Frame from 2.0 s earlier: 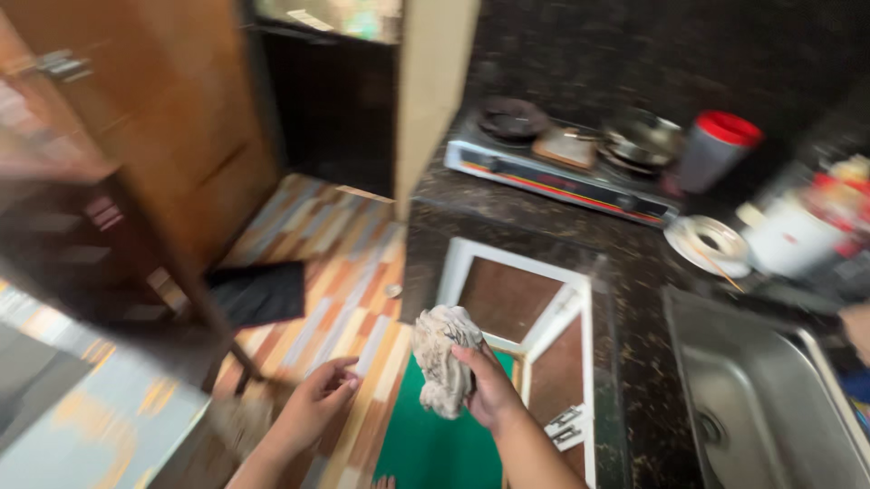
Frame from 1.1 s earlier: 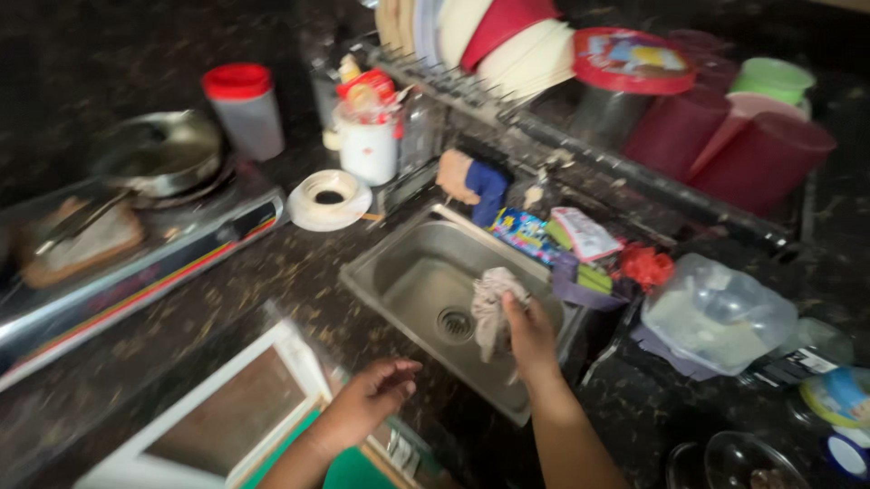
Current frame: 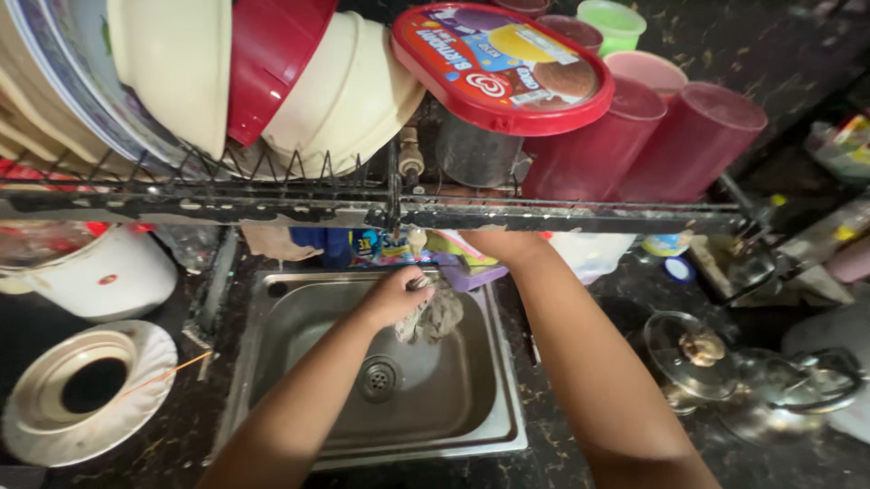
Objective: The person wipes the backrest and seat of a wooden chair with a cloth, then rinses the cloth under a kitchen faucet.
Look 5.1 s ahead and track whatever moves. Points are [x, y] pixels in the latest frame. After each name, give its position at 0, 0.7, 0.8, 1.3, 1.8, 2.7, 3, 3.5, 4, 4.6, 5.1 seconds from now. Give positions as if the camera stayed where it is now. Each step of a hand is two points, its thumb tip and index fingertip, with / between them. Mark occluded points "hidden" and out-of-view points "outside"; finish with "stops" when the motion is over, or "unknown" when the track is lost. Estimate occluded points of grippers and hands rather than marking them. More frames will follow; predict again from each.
stained white cloth: [431, 312] [404, 319] [400, 311] [401, 328] [416, 331] [411, 344] [398, 349] [413, 350] [405, 297] [419, 279] [422, 314]
left hand: [432, 292]/[425, 284] [391, 302]/[388, 283] [378, 302]/[375, 277] [387, 288]/[386, 278] [396, 277]/[401, 280] [412, 286]/[410, 284] [421, 308]/[418, 288] [414, 304]/[407, 296] [412, 320]/[394, 304] [417, 315]/[402, 288] [424, 300]/[423, 298]
right hand: [440, 222]/[434, 188] [408, 293]/[410, 280] [405, 290]/[400, 277] [423, 274]/[424, 272] [415, 308]/[433, 295] [410, 283]/[415, 277] [398, 288]/[405, 284] [409, 309]/[409, 289] [410, 269]/[407, 256] [450, 235]/[446, 229] [432, 245]/[424, 242]

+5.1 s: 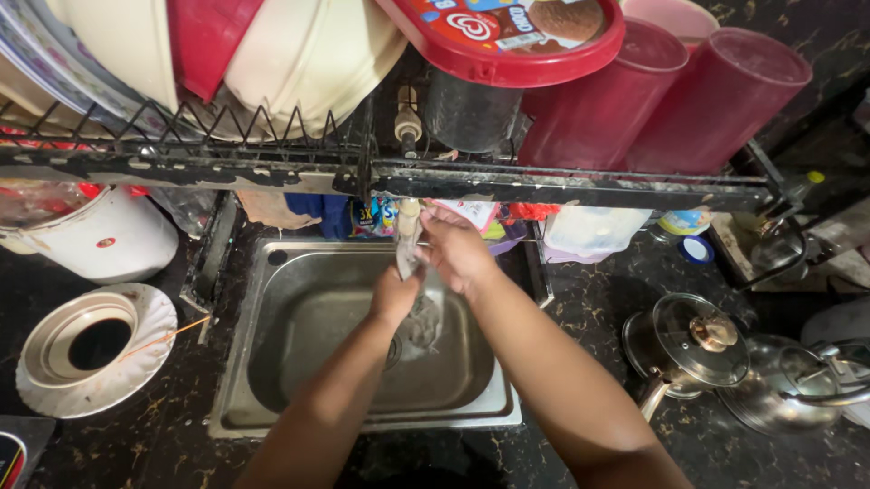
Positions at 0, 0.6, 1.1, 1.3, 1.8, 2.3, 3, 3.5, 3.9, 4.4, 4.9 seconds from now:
stained white cloth: [415, 288] [414, 279] [391, 297] [367, 298] [386, 297] [405, 295] [374, 288] [351, 295] [351, 313] [351, 334] [351, 293]
left hand: [420, 272]/[420, 270] [396, 254]/[399, 249] [383, 318]/[396, 321] [343, 294]/[384, 286] [350, 281]/[354, 293] [381, 267]/[397, 288] [358, 260]/[374, 258] [363, 328]/[379, 305] [405, 375]/[419, 361] [356, 351]/[365, 338] [334, 274]/[335, 267]
right hand: [424, 216]/[416, 213] [448, 273]/[434, 277] [387, 252]/[391, 241] [348, 303]/[352, 296] [418, 252]/[413, 251] [416, 260]/[416, 246] [395, 240]/[390, 259] [319, 283]/[312, 308] [316, 355]/[335, 354] [344, 278]/[350, 296] [371, 238]/[367, 260]

